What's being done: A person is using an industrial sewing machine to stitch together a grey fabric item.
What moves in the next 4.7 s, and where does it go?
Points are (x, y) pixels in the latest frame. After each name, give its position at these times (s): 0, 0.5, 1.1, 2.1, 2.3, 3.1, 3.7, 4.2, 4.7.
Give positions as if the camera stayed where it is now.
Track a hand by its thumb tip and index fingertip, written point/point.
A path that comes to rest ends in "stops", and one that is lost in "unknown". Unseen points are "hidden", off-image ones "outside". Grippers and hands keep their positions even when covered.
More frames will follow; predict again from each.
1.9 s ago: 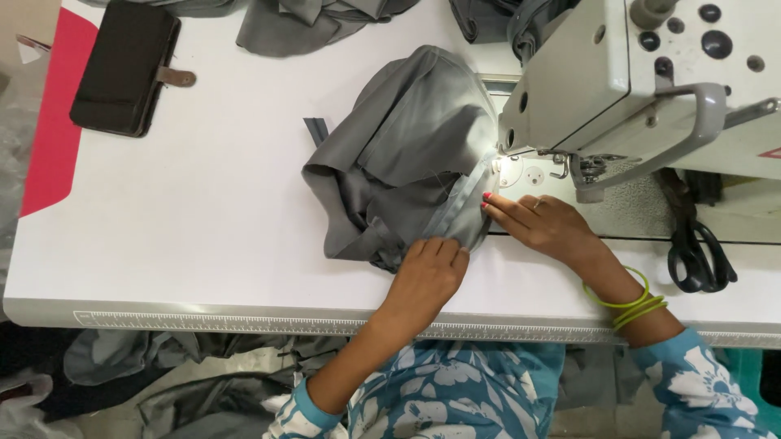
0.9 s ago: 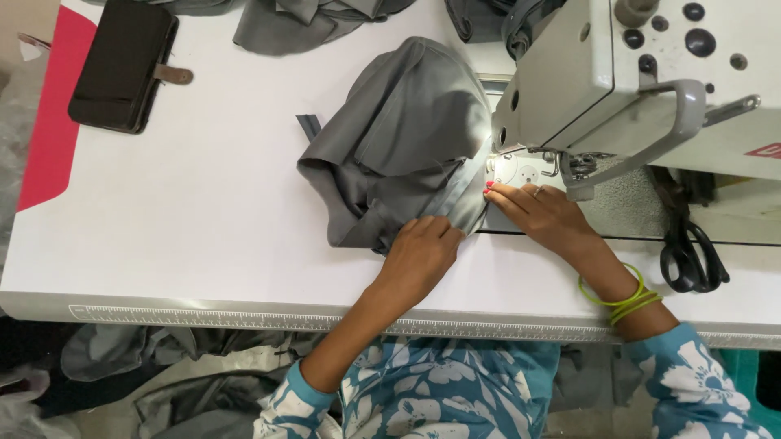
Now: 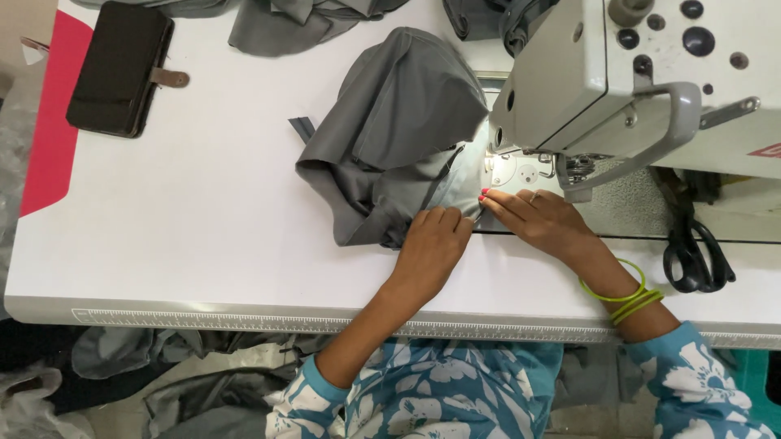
grey fabric piece: (397, 134) (392, 128) (393, 130) (388, 120) (393, 118) (405, 120) (401, 116) (392, 123) (384, 133)
left hand: (460, 238)/(465, 228) (468, 214)/(473, 209) (458, 219)/(464, 206) (448, 206)/(459, 192) (436, 213)/(449, 194) (436, 209)/(444, 197) (437, 217)/(439, 207) (448, 215)/(447, 206) (464, 205)/(464, 195)
right hand: (513, 209)/(485, 195) (514, 191)/(490, 175) (520, 200)/(487, 185) (513, 183)/(486, 167) (510, 189)/(479, 176) (509, 195)/(474, 178) (489, 210)/(471, 195) (489, 213)/(478, 190) (498, 202)/(487, 178)

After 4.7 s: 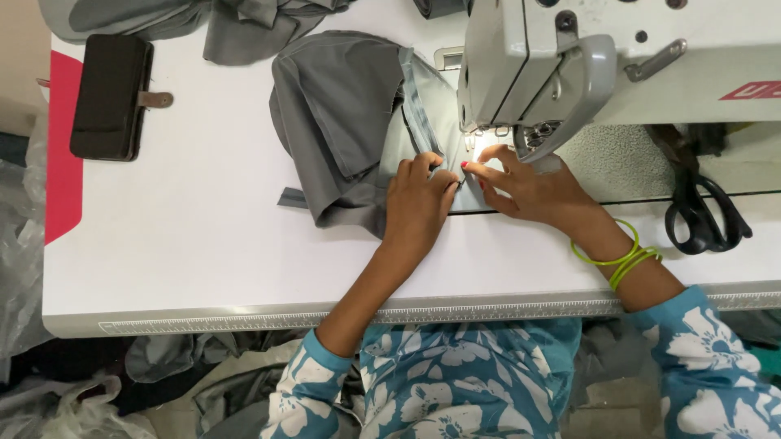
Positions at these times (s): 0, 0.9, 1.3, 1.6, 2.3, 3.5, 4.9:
grey fabric piece: (364, 128) (358, 134) (363, 131) (358, 135) (350, 143) (364, 163) (356, 120)
left hand: (454, 190)/(451, 180) (466, 157)/(457, 148) (465, 166)/(469, 146) (463, 167)/(465, 152) (473, 167)/(461, 141) (244, 220)/(239, 210) (373, 159)/(381, 126)
right hand: (490, 184)/(472, 161) (532, 132)/(506, 132) (532, 150)/(491, 143) (498, 180)/(487, 163) (482, 176)/(482, 147) (488, 178)/(488, 151) (396, 256)/(421, 191)

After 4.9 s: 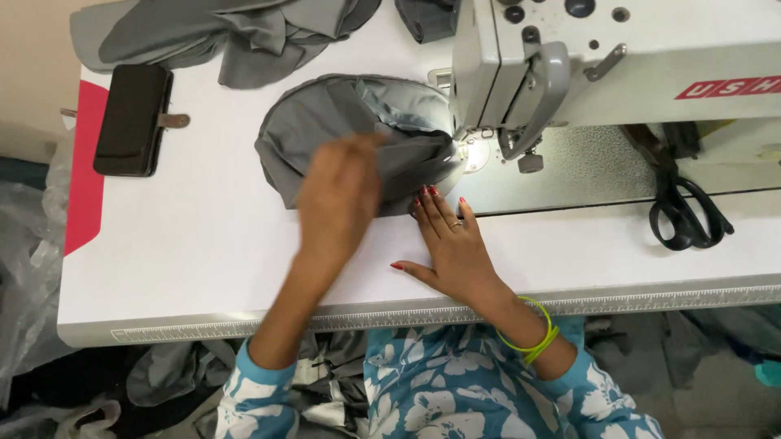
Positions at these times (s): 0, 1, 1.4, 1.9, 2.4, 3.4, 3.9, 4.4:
grey fabric piece: (360, 140) (350, 146) (345, 153) (349, 163) (351, 166) (355, 178) stops
left hand: (375, 173)/(381, 144) (443, 185)/(442, 176) (446, 185)/(445, 176) (443, 187)/(445, 176) (445, 187)/(444, 182) (444, 195)/(446, 185) (444, 188)/(444, 183) (450, 191)/(448, 190)
right hand: (397, 266)/(419, 205) (397, 262)/(420, 221) (408, 255)/(422, 223) (422, 249)/(433, 218) (427, 243)/(437, 218) (422, 255)/(433, 229) stops

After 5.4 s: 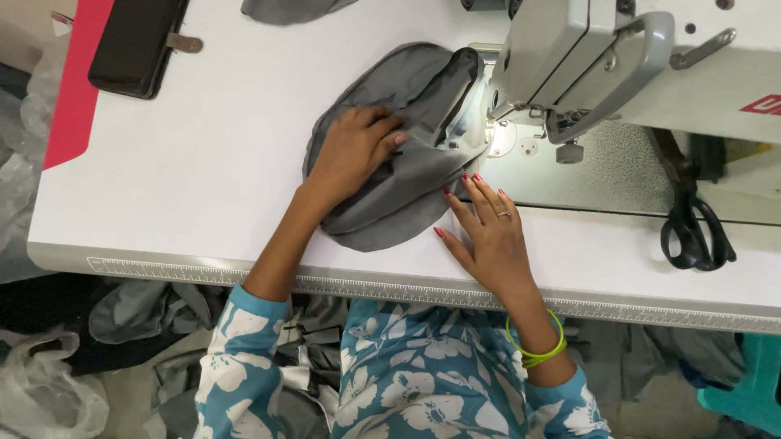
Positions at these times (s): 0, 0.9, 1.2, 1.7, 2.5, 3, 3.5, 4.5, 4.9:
grey fabric piece: (398, 146) (388, 140) (394, 141) (382, 140) (384, 133) (389, 139) (390, 139) (386, 148) (384, 147)
left hand: (402, 139)/(402, 119) (351, 132)/(338, 87) (381, 114)/(373, 106) (311, 202)/(311, 183) (312, 227)/(311, 214) (315, 224)/(308, 212) (331, 238)/(330, 221) (361, 247)/(360, 232) (366, 259)/(376, 241)
right hand: (442, 232)/(451, 195) (441, 235)/(442, 204) (424, 253)/(420, 223) (426, 241)/(418, 222) (365, 216)/(354, 204) (363, 252)/(356, 238) (376, 256)/(359, 234) (397, 253)/(389, 236) (404, 254)/(396, 238)

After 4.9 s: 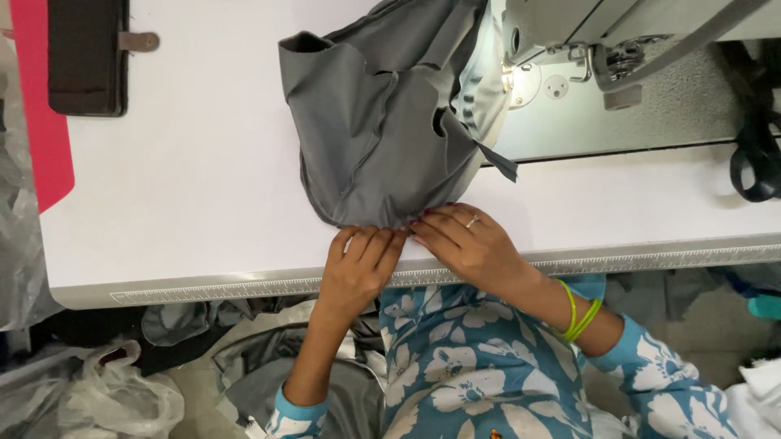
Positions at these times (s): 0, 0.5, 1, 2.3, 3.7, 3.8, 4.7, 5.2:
grey fabric piece: (390, 119) (398, 106) (397, 115) (402, 121) (412, 122) (413, 123) (414, 96) (412, 94)
left hand: (390, 248)/(399, 227) (395, 259)/(417, 227) (391, 260)/(419, 229) (397, 263)/(421, 231) (449, 252)/(468, 222) (451, 251)/(470, 222) (473, 220)/(487, 185) (473, 217)/(489, 183)
right hand: (431, 237)/(420, 221) (408, 204)/(416, 140) (495, 154)/(498, 132) (529, 155)/(504, 138) (540, 157)/(512, 145) (542, 157)/(514, 144) stops

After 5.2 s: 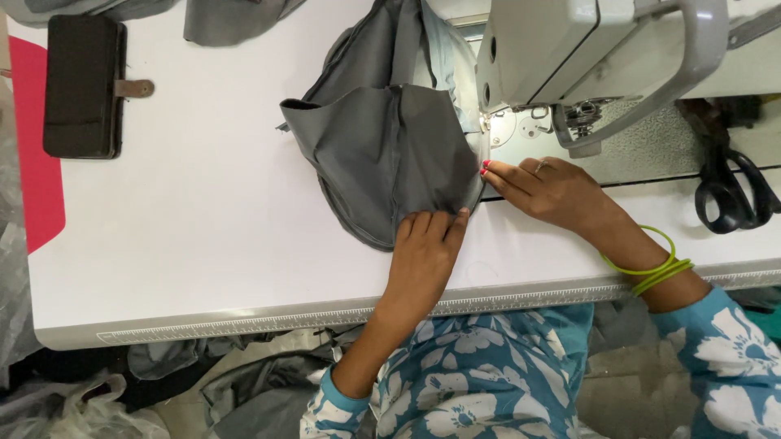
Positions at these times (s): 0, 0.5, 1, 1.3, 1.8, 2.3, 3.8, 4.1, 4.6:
grey fabric piece: (388, 124) (391, 111) (382, 97) (381, 93) (384, 80) (379, 86) (380, 98) stops
left hand: (450, 241)/(464, 208) (459, 213)/(472, 181) (466, 191)/(470, 164) (469, 179)/(472, 157) (473, 168)/(476, 145) (425, 209)/(437, 178) (441, 208)/(451, 181) (449, 197)/(456, 170) (464, 186)/(467, 162)
right hand: (516, 176)/(487, 168) (525, 150)/(489, 139) (530, 151)/(487, 143) (528, 149)/(489, 138) (509, 150)/(493, 140) (496, 159)/(478, 149) (500, 169)/(486, 152) (500, 161)/(483, 141) (504, 164)/(485, 143)

